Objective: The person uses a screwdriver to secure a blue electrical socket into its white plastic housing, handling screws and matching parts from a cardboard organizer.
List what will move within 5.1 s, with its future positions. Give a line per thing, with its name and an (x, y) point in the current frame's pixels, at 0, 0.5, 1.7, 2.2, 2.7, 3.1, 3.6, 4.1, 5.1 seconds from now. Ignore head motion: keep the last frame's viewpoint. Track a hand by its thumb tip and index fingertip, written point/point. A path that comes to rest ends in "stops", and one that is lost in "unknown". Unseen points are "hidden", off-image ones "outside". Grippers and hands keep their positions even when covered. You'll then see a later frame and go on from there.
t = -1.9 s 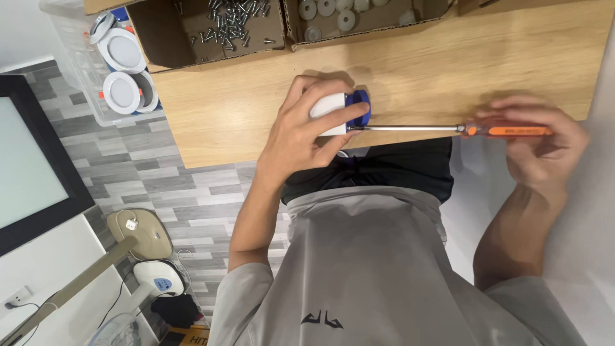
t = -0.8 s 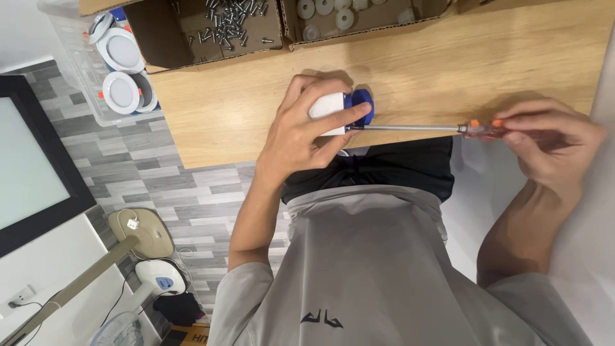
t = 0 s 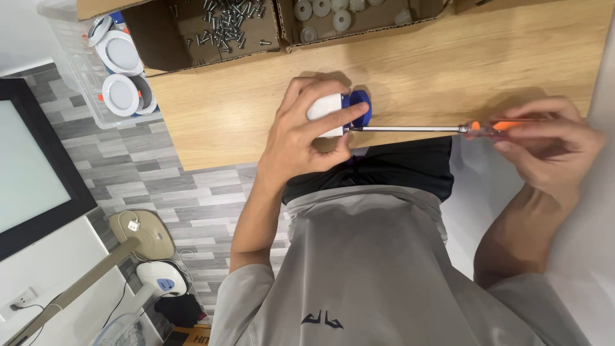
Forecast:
orange-handled screwdriver: (464, 129) (464, 130) (468, 131) (474, 126) (499, 120) (535, 114) (546, 108) (521, 106) (482, 128)
white plastic housing: (326, 113) (326, 114) (325, 116) (316, 122) (311, 120) (313, 102) (297, 133) (319, 121) (325, 120)
blue electrical socket: (358, 110) (358, 111) (357, 111) (342, 117) (334, 112) (341, 106) (323, 139) (345, 123) (347, 117)
left hand: (344, 126)/(364, 108) (344, 124)/(365, 109) (344, 125)/(363, 110) (341, 131)/(350, 115) (350, 127)/(344, 120) (358, 124)/(346, 112) (206, 50)/(180, 65) (355, 153)/(327, 88) (333, 132)/(345, 122)
right hand: (495, 142)/(511, 129) (494, 142)/(510, 132) (509, 154)/(530, 121) (504, 136)/(521, 129) (529, 129)/(549, 132) (570, 117)/(590, 122) (602, 127)/outside (601, 119)/(594, 108) (560, 132)/(561, 114)

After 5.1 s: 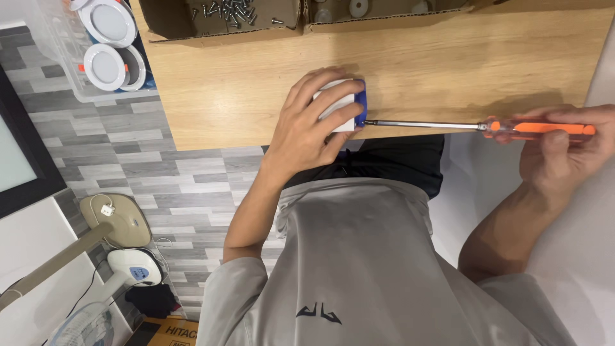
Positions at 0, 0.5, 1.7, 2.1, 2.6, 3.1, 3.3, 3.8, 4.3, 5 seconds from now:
orange-handled screwdriver: (483, 127) (468, 129) (462, 133) stops
left hand: (342, 119)/(357, 110) (345, 116)/(363, 108) (345, 120)/(364, 109) (345, 120)/(365, 109) (344, 121)/(365, 110) (344, 121)/(364, 109) (345, 120)/(364, 110) (348, 118)/(364, 110) (345, 120)/(363, 110) (355, 124)/(364, 111)
right hand: (558, 135)/(558, 118) (549, 123)/(525, 118) (502, 137)/(502, 127) (532, 130)/(497, 115) (491, 146)/(508, 129) (493, 135)/(506, 126) (494, 153)/(509, 112) (488, 142)/(501, 129) (505, 129)/(504, 117) (502, 123)/(500, 116)

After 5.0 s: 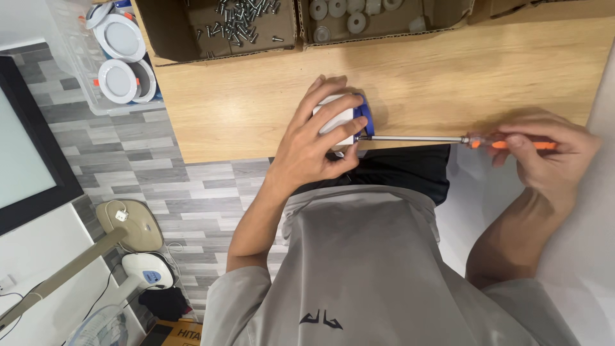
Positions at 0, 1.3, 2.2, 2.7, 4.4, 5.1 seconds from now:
orange-handled screwdriver: (466, 140) (466, 140) (510, 110) (477, 88) (460, 93) (460, 93)
white plastic housing: (335, 119) (335, 119) (364, 114) stops
blue electrical socket: (364, 115) (364, 117) (354, 134) (354, 134) (319, 127) (313, 136)
left hand: (355, 137)/(363, 125) (356, 136)/(363, 126) (330, 107)/(329, 93) (267, 48)/(236, 62) (286, 145)/(329, 94) (264, 134)/(325, 104)
right hand: (506, 132)/(504, 125) (492, 151)/(508, 136) (544, 132)/(558, 126) (501, 105)/(518, 104) (462, 209)/(483, 193) unknown

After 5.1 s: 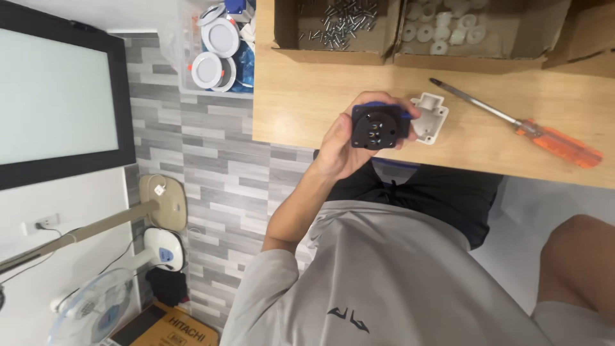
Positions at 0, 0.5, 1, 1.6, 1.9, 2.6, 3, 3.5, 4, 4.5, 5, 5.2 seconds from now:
orange-handled screwdriver: (519, 124) (519, 124) (519, 124) (519, 124) (519, 124) (519, 124) (519, 124) (501, 124) (459, 164) (449, 160) (450, 155) (450, 155)
blue electrical socket: (378, 126) (398, 153) (415, 154) (328, 109) (319, 114) (319, 124) (337, 122) (371, 117) (402, 113) (416, 127) (431, 121) (433, 118)
black rubber gasket: (366, 130) (402, 155) (427, 153) outside outside hidden hidden hidden hidden hidden hidden hidden
left hand: (338, 116)/(394, 102) (383, 180)/(393, 134) (407, 186)/(410, 138) (322, 137)/(315, 90) (300, 140)/(305, 96) (287, 124)/(320, 101) (309, 110)/(344, 94) (353, 108)/(379, 89) (381, 90)/(409, 90) (395, 103)/(424, 114) (408, 92)/(446, 102) (410, 84)/(450, 99)

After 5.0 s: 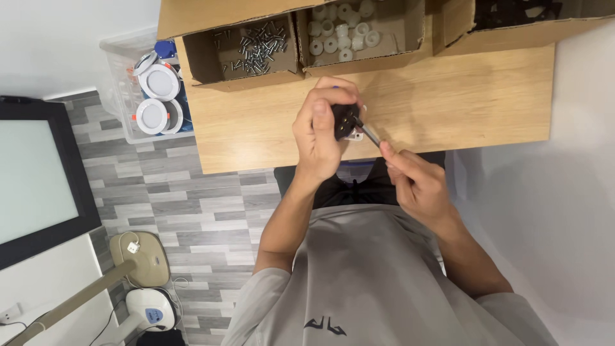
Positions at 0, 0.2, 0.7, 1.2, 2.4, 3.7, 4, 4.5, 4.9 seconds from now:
orange-handled screwdriver: (382, 146) (382, 146) (372, 140) (369, 137) (355, 140) (440, 102) (433, 106) (449, 113) (449, 113)
blue electrical socket: (344, 120) (346, 117) (335, 110) (335, 107) (322, 107) (267, 125) (297, 123) (338, 129) (332, 139)
left hand: (315, 100)/(354, 101) (316, 92)/(356, 97) (299, 93)/(336, 92) (300, 89)/(340, 90) (280, 94)/(327, 87) (280, 148)/(253, 102) (290, 145)/(289, 93) (306, 121)/(340, 99) (300, 124)/(334, 122)
right hand: (396, 160)/(380, 144) (394, 160)/(379, 142) (395, 151)/(372, 137) (389, 152)/(368, 138) (381, 153)/(356, 141) (431, 98)/(413, 96) (414, 101)/(414, 91) (333, 160)/(333, 114) (350, 160)/(330, 120)

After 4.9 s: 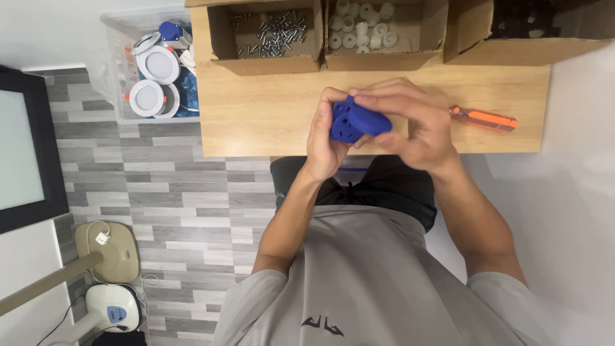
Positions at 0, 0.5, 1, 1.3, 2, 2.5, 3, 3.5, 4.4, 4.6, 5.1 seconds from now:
blue electrical socket: (354, 121) (360, 155) (359, 184) (381, 163) (411, 102) (378, 122) (362, 155) (370, 144) (356, 111) (352, 112) (342, 58)
left hand: (320, 106)/(352, 107) (331, 139)/(358, 147) (331, 156)/(363, 155) (352, 141)/(386, 147) (384, 97)/(408, 91) (387, 147)/(377, 94) (362, 179)/(361, 125) (367, 162)/(375, 131) (352, 123)/(353, 86) (364, 137)/(355, 82) (351, 85)/(343, 47)
right hand: (377, 136)/(357, 99) (418, 106)/(390, 119) (349, 208)/(358, 186) (442, 165)/(408, 132) (401, 124)/(435, 71) (406, 135)/(401, 99) (382, 159)/(382, 147) (384, 142)/(387, 109) (363, 122)/(374, 94) (364, 124)/(371, 111) (381, 133)/(395, 103)

